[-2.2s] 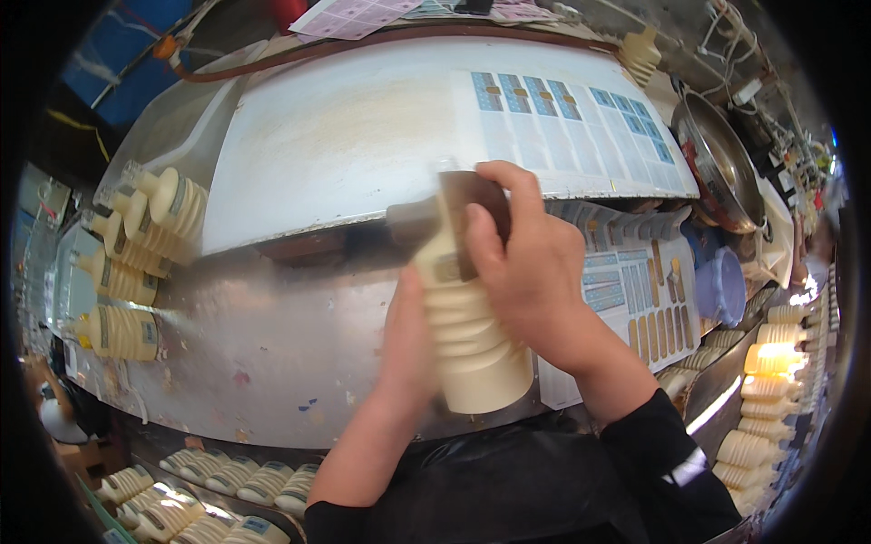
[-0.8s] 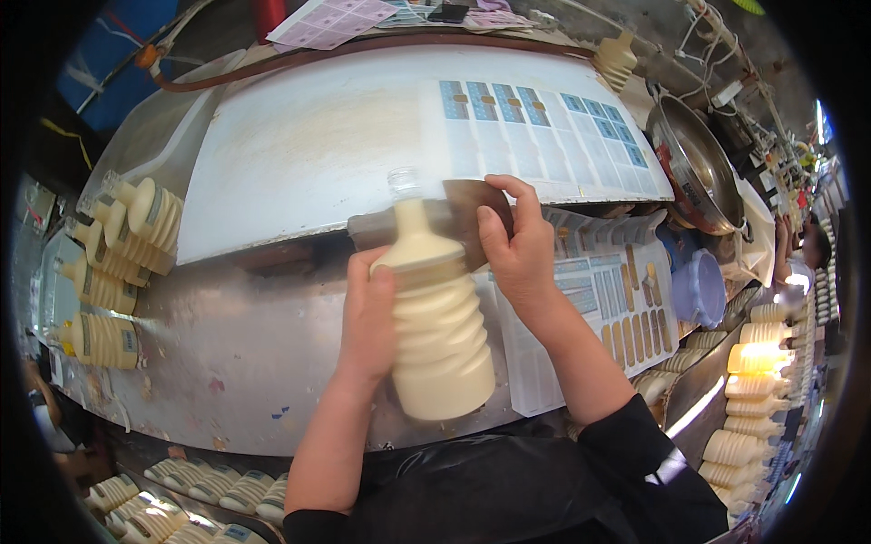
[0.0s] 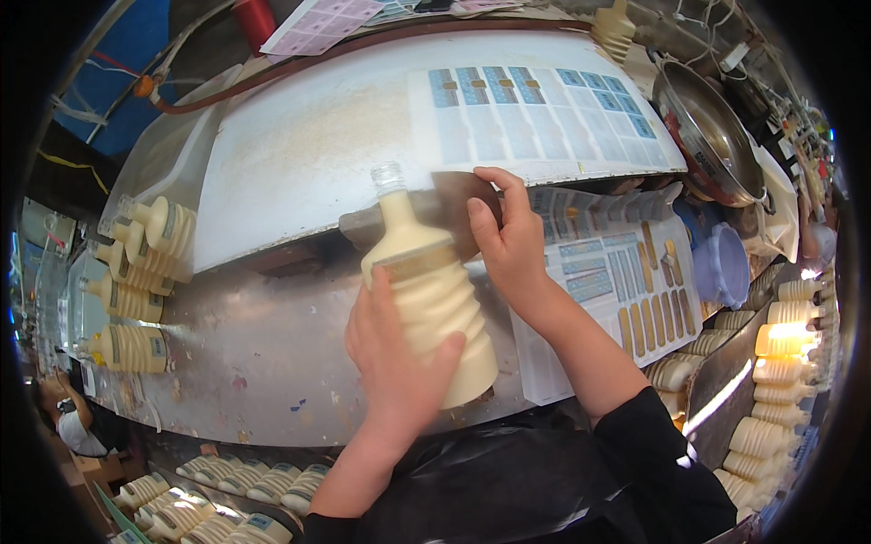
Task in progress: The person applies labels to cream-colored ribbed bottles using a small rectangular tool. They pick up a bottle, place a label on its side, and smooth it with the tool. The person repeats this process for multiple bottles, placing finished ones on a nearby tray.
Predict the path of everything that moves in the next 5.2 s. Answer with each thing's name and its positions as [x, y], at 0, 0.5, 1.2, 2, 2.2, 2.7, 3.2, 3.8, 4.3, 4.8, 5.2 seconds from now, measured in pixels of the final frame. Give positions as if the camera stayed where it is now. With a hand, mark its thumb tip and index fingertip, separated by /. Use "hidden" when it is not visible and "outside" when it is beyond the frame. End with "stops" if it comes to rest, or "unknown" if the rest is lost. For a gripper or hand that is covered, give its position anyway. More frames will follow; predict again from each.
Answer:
cream ribbed bottle: [430, 306] [428, 307] [437, 311] [427, 304] [427, 305] [427, 301] [430, 286] [427, 305] [419, 290] [428, 299] [425, 301]
brown rectangular scraper: [464, 208] [442, 209] [362, 249] [463, 219] [468, 222] [427, 281] [458, 259] [486, 238] [479, 245] [471, 252] [587, 277]
left hand: [452, 341]/[375, 273] [442, 331]/[364, 277] [463, 331]/[386, 270] [449, 333]/[358, 264] [447, 331]/[357, 264] [450, 335]/[380, 278] [453, 326]/[403, 278] [444, 337]/[360, 265] [450, 343]/[370, 293] [448, 368]/[374, 312] [449, 376]/[374, 316]
right hand: [471, 203]/[479, 172] [448, 202]/[451, 169] [372, 223]/[364, 194] [485, 211]/[487, 177] [475, 221]/[476, 186] [454, 299]/[438, 279] [365, 339]/[364, 328] [493, 235]/[492, 220] [430, 327]/[422, 308] [489, 253]/[474, 231] [571, 215]/[559, 234]

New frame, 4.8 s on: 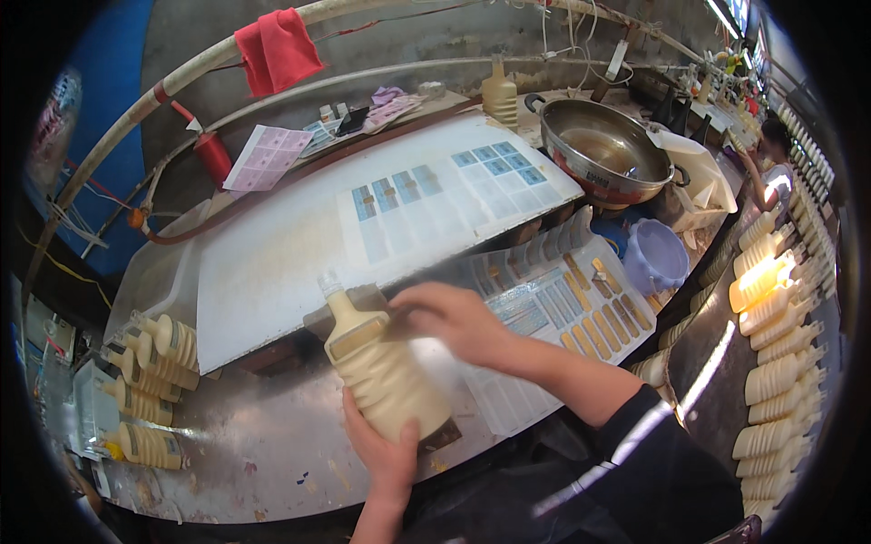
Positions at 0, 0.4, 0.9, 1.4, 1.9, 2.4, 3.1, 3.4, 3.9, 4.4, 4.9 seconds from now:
brown rectangular scraper: [399, 324] [515, 319] [499, 346] [432, 364] [405, 305] [407, 305] [304, 344] [382, 318] [412, 308] [437, 293] [460, 279]
thin blue label strip: hidden [473, 299] [450, 317] [361, 330] [361, 333] [362, 331] [360, 328] [360, 327] [358, 326] [358, 325] [354, 332]
left hand: [413, 421]/[346, 388] [415, 426]/[347, 391] [421, 425]/[349, 392] [327, 344]/[338, 338] [320, 346]/[335, 336] [338, 344]/[342, 335] [319, 370]/[319, 348] [392, 387]/[331, 346] [392, 384]/[327, 350] [408, 388]/[336, 359] [409, 419]/[343, 385]
right hand: [412, 321]/[398, 308] [483, 274]/[482, 292] [463, 306]/[462, 311] [382, 321]/[388, 318] [399, 291]/[391, 286] [405, 306]/[406, 280] [325, 380]/[324, 371] [389, 317]/[394, 297] [413, 311]/[415, 290] [368, 381]/[354, 370] [438, 234]/[437, 229]

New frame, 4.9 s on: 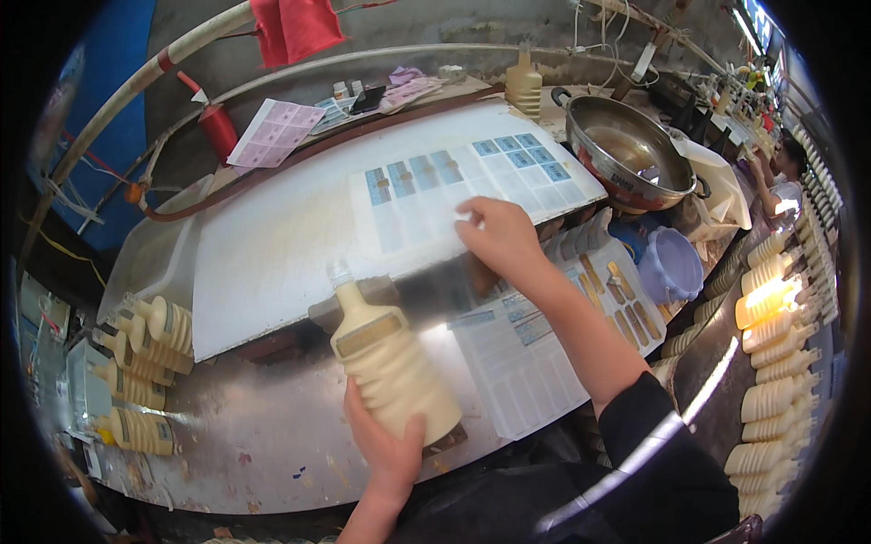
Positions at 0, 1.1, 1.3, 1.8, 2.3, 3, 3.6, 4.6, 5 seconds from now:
brown rectangular scraper: [482, 273] [519, 297] [492, 402] [501, 424] [507, 441] [495, 444] [501, 432] [494, 449] [495, 449]
blue label with gold emblem: [446, 167] [487, 231] [418, 330] [412, 419] [421, 421] stops
left hand: [418, 417]/[350, 377] [424, 435]/[365, 404] [424, 439]/[364, 401] [401, 416]/[361, 391] [389, 422]/[360, 389] [400, 417]/[361, 387] [363, 425]/[352, 388] [390, 420]/[360, 390] [391, 417]/[361, 391]
right hand: [463, 224]/[461, 218] [497, 256]/[489, 250] [466, 367]/[445, 361] [470, 423]/[453, 422] [461, 397]/[448, 379] [439, 409]/[439, 385] [447, 396]/[436, 376] [438, 410]/[438, 379] [437, 413]/[439, 379]

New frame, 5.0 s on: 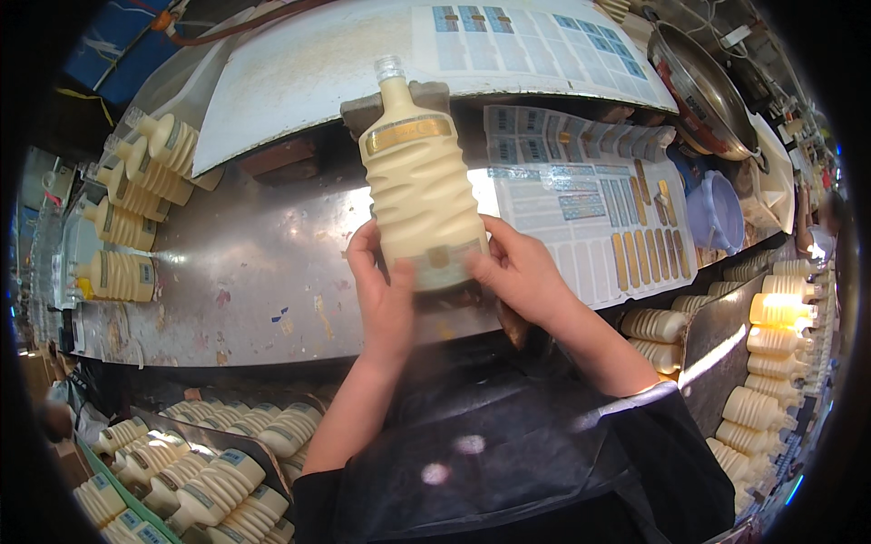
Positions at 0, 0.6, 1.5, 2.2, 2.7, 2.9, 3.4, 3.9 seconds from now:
brown rectangular scraper: [513, 324] [514, 326] [518, 318] [484, 277] [521, 298] [494, 313] [497, 314] [505, 285]
left hand: [407, 253]/[375, 222] [421, 250]/[376, 224] [389, 264]/[371, 222] [408, 255]/[374, 220] [432, 285]/[371, 229] [405, 272]/[369, 224] [391, 260]/[377, 227] [388, 249]/[381, 218]
right hand: [461, 260]/[467, 228] [460, 259]/[467, 226] [476, 244]/[464, 219] [488, 264]/[499, 240] [489, 240]/[485, 221] [454, 261]/[468, 219] [453, 260]/[471, 210] [485, 238]/[483, 214]

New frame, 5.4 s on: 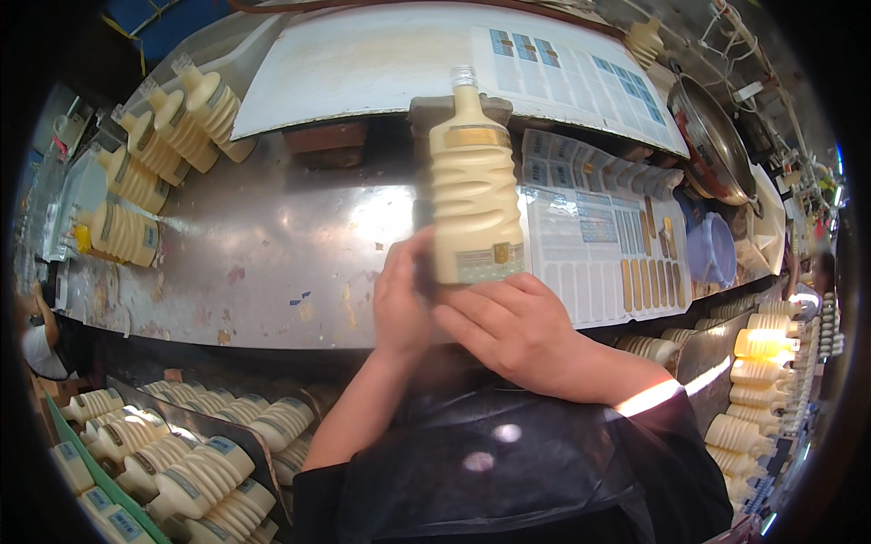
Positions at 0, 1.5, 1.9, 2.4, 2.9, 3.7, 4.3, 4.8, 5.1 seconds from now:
cream ribbed bottle: [475, 193] [443, 194] [460, 192] [463, 196] [468, 194] [475, 189] [477, 189] [465, 192] [463, 191]
brown rectangular scraper: hidden [547, 348] [532, 317] [531, 295] [534, 273] [517, 277] [532, 275] [505, 281] [524, 278]
blue label with gold emblem: [487, 262] [430, 268] [465, 262] [468, 264] [480, 262] [499, 256] [494, 259] [459, 263] [475, 263]
thin blue label strip: [472, 128] [443, 119] [461, 124] [462, 125] [467, 125] hidden hidden [466, 123] [464, 125]
left hand: [411, 257]/[429, 228] [438, 270]/[408, 229] [451, 264]/[410, 217] [425, 246]/[419, 218] [441, 250]/[420, 217] [491, 276]/[452, 215] [483, 277]/[451, 218] [466, 262]/[416, 217] [441, 252]/[414, 220]
right hand: [472, 334]/[451, 311] [529, 291]/[499, 243] [510, 254]/[501, 232] [525, 242]/[510, 229] [537, 263]/[542, 250] [523, 275]/[530, 246] [538, 263]/[543, 239] [513, 276]/[516, 251] [532, 266]/[535, 247]

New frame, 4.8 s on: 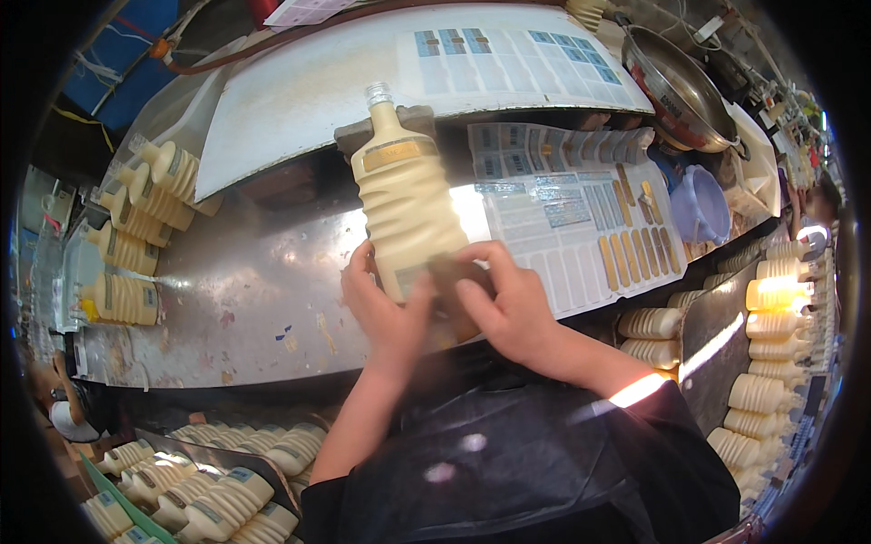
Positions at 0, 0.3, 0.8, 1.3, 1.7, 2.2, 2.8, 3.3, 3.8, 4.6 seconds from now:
cream ribbed bottle: [408, 208] [407, 208] [407, 208] [410, 209] [414, 205] [407, 206] [410, 210] [408, 216] [408, 229] [159, 255]
brown rectangular scraper: [459, 290] [487, 280] [483, 284] [434, 289] [445, 287] [457, 285] [422, 177] [459, 171] [451, 191] [564, 354]
blue label with gold emblem: [416, 279] [432, 275] [431, 275] [431, 273] [437, 269] [436, 279] [436, 273] [431, 286] [447, 306] hidden
thin blue label strip: [395, 140] [395, 142] [396, 143] [398, 141] [401, 141] [399, 150] [398, 156] [397, 162] hidden hidden
left hand: [423, 277]/[367, 242] [394, 272]/[368, 244] [396, 273]/[369, 244] [380, 269]/[374, 240] [372, 270]/[377, 242] [408, 270]/[368, 242] [352, 170]/[341, 155] [356, 173]/[367, 162] [385, 148]/[383, 146] [122, 229]/[115, 253]
right hand: [465, 284]/[466, 257] [493, 266]/[495, 247] [487, 271]/[487, 250] [463, 304]/[450, 288] [412, 343]/[393, 321] [459, 273]/[467, 252] [432, 171]/[437, 139] [466, 160]/[462, 142] [460, 178]/[445, 149] [539, 315]/[539, 331]

